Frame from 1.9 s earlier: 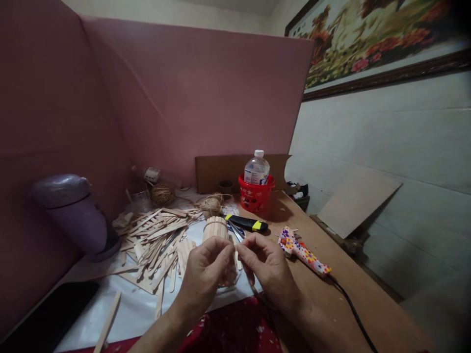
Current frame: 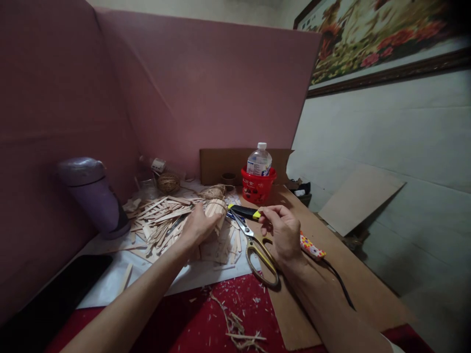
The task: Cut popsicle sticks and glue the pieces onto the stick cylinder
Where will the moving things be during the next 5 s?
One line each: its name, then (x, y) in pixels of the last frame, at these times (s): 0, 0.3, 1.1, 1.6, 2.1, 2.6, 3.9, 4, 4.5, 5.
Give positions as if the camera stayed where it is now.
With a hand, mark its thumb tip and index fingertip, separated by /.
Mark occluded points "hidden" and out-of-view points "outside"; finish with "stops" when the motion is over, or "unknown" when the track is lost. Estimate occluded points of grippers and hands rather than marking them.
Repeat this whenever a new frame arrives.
popsicle stick cylinder: (213, 216) (212, 219) (212, 220) (212, 220) (213, 218) (173, 200) (205, 216) stops
small cut popsicle stick piece: (259, 212) (262, 211) (286, 199) (295, 199) (289, 199) (282, 202) (268, 209) (266, 210) (234, 236) (229, 240)
left hand: (220, 212)/(208, 205) (207, 201)/(197, 198) (179, 215)/(177, 224) (206, 228)/(208, 229) (213, 234)/(207, 210) (185, 210)/(165, 198) (225, 245)/(221, 249) (224, 244)/(221, 248) (227, 240)/(224, 232) (226, 247)/(228, 238)
right hand: (262, 207)/(264, 212) (267, 205)/(270, 210) (296, 198)/(298, 202) (304, 196)/(303, 201) (295, 199)/(295, 205) (287, 201)/(287, 206) (274, 207)/(274, 213) (272, 207)/(273, 213) (236, 230)/(238, 237) (231, 236)/(234, 242)

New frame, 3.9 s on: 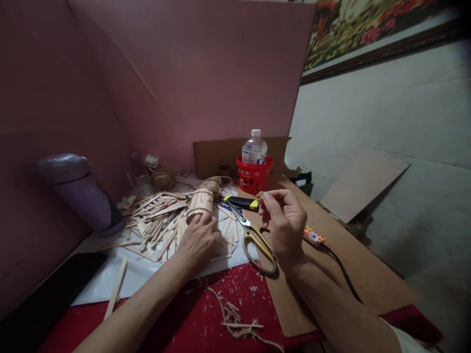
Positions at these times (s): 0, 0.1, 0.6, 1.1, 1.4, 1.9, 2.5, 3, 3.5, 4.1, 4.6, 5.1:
small cut popsicle stick piece: (260, 196) (258, 197) (226, 227) (222, 230) (222, 231) (221, 234) (222, 236) (220, 238) (218, 239) (218, 234) (220, 230) (218, 229)
small cut popsicle stick piece: hidden hidden (218, 227) (218, 231) (217, 233) (218, 236) (218, 239) (218, 240) hidden hidden (207, 225) (214, 231)
left hand: (220, 237)/(217, 241) (219, 235)/(217, 240) (220, 230)/(217, 223) (219, 237)/(221, 229) (218, 241)/(224, 231) (221, 237)/(224, 233) (221, 235)/(221, 237) (222, 236)/(221, 238) (220, 233)/(218, 242) (214, 236)/(222, 245) (211, 222)/(213, 226) (209, 229)/(214, 230)
right hand: (266, 193)/(267, 199) (264, 193)/(266, 200) (229, 220)/(231, 227) (224, 227)/(228, 232) (223, 227)/(227, 232) (224, 229)/(227, 235) (223, 223)/(224, 234) (219, 231)/(223, 238) (215, 229)/(221, 241) (217, 224)/(223, 237) (219, 222)/(224, 230) (218, 224)/(222, 229)

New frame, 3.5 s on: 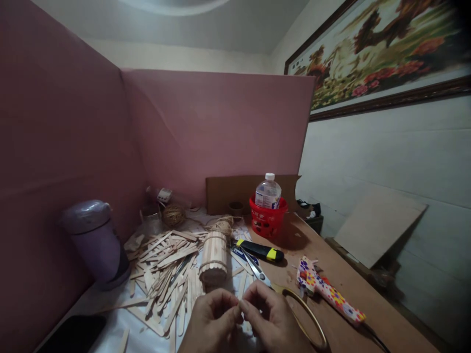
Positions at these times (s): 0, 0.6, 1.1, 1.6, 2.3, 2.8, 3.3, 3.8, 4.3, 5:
small cut popsicle stick piece: (241, 311) (242, 304) (244, 298) (242, 298) (241, 299) stops
small cut popsicle stick piece: hidden hidden (229, 290) (235, 297) (238, 302) stops
left hand: (246, 305)/(240, 314) (237, 305)/(246, 319) (234, 288)/(234, 290) (230, 293)/(236, 295) (242, 299)/(244, 308) (242, 299)/(243, 311) (239, 296)/(237, 302) (240, 296)/(237, 307) (240, 299)/(244, 307) (241, 298)/(244, 303)
right hand: (239, 298)/(245, 312) (241, 290)/(246, 306) (243, 289)/(248, 296) (242, 291)/(245, 295) (242, 294)/(241, 297) (241, 300)/(239, 303) (245, 285)/(245, 302) (243, 287)/(248, 307) (243, 290)/(250, 305) (243, 292)/(250, 304)

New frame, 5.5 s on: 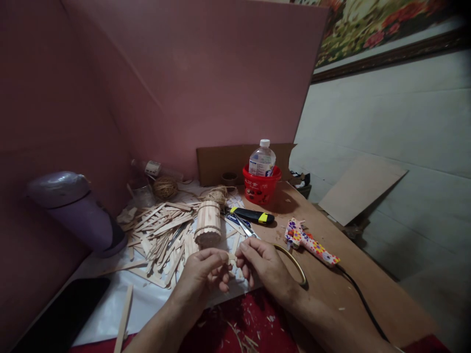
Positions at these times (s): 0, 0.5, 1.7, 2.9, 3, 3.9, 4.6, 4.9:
gold-handled scissors: (263, 249) (263, 249) (263, 249) (263, 249) (263, 249) (280, 262) (278, 286) (275, 276)
small cut popsicle stick piece: (233, 259) (230, 259) (237, 254) (239, 249) (238, 252) hidden hidden hidden
small cut popsicle stick piece: (230, 260) (228, 260) (223, 256) (237, 249) (236, 252) (229, 250) stops
left hand: (231, 253)/(229, 259) (230, 253)/(230, 260) (222, 251)/(220, 254) (242, 249)/(239, 246) (240, 248)/(237, 248) (230, 249)/(226, 249) (227, 245)/(216, 259) (226, 246)/(216, 258)
right hand: (238, 244)/(237, 257) (243, 264)/(232, 259) (238, 249)/(236, 253) (239, 247)/(243, 250) (236, 249)/(241, 254) (278, 266)/(279, 253) (277, 283)/(261, 308) (263, 279)/(264, 276)

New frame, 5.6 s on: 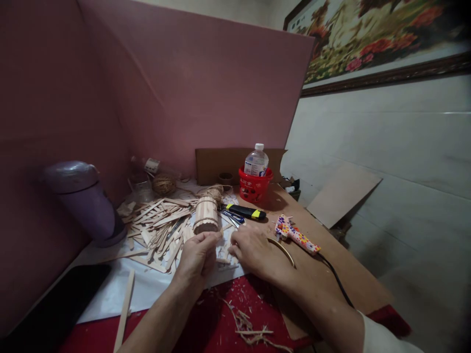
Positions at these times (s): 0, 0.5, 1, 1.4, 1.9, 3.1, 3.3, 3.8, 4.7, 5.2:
small cut popsicle stick piece: hidden (236, 236) (234, 234) (231, 238) (239, 231) (233, 241) (233, 243) stops
small cut popsicle stick piece: (221, 235) (226, 242) (229, 238) (228, 237) hidden (231, 242) (231, 244) stops
left hand: (224, 232)/(212, 245) (231, 236)/(220, 249) (231, 235)/(225, 245) (225, 233)/(228, 238) (229, 235)/(220, 229) (235, 241)/(233, 242) (234, 239)/(232, 245) (230, 236)/(228, 240) (233, 238)/(232, 240) (229, 238)/(225, 241)
right hand: (234, 244)/(235, 247) (235, 232)/(238, 239) (239, 230)/(236, 240) (232, 236)/(234, 246) (241, 228)/(243, 240) (236, 238)/(240, 249) (235, 241)/(240, 252) (232, 235)/(234, 249) (233, 239)/(238, 250) (235, 236)/(235, 247)

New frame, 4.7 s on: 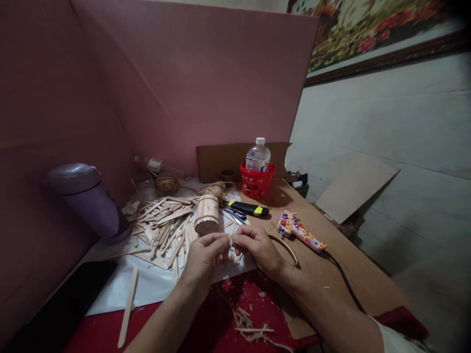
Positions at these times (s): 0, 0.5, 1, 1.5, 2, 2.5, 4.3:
left hand: (231, 236)/(231, 237) (227, 236)/(223, 238) (233, 236)/(231, 241) (230, 233)/(229, 235) (231, 233)/(226, 237) (235, 235)/(230, 242) (237, 243)/(225, 254)
right hand: (232, 236)/(237, 248) (234, 234)/(234, 244) (232, 238)/(232, 252) (229, 235)/(233, 247) (247, 241)/(246, 248) (261, 257)/(258, 242) unknown

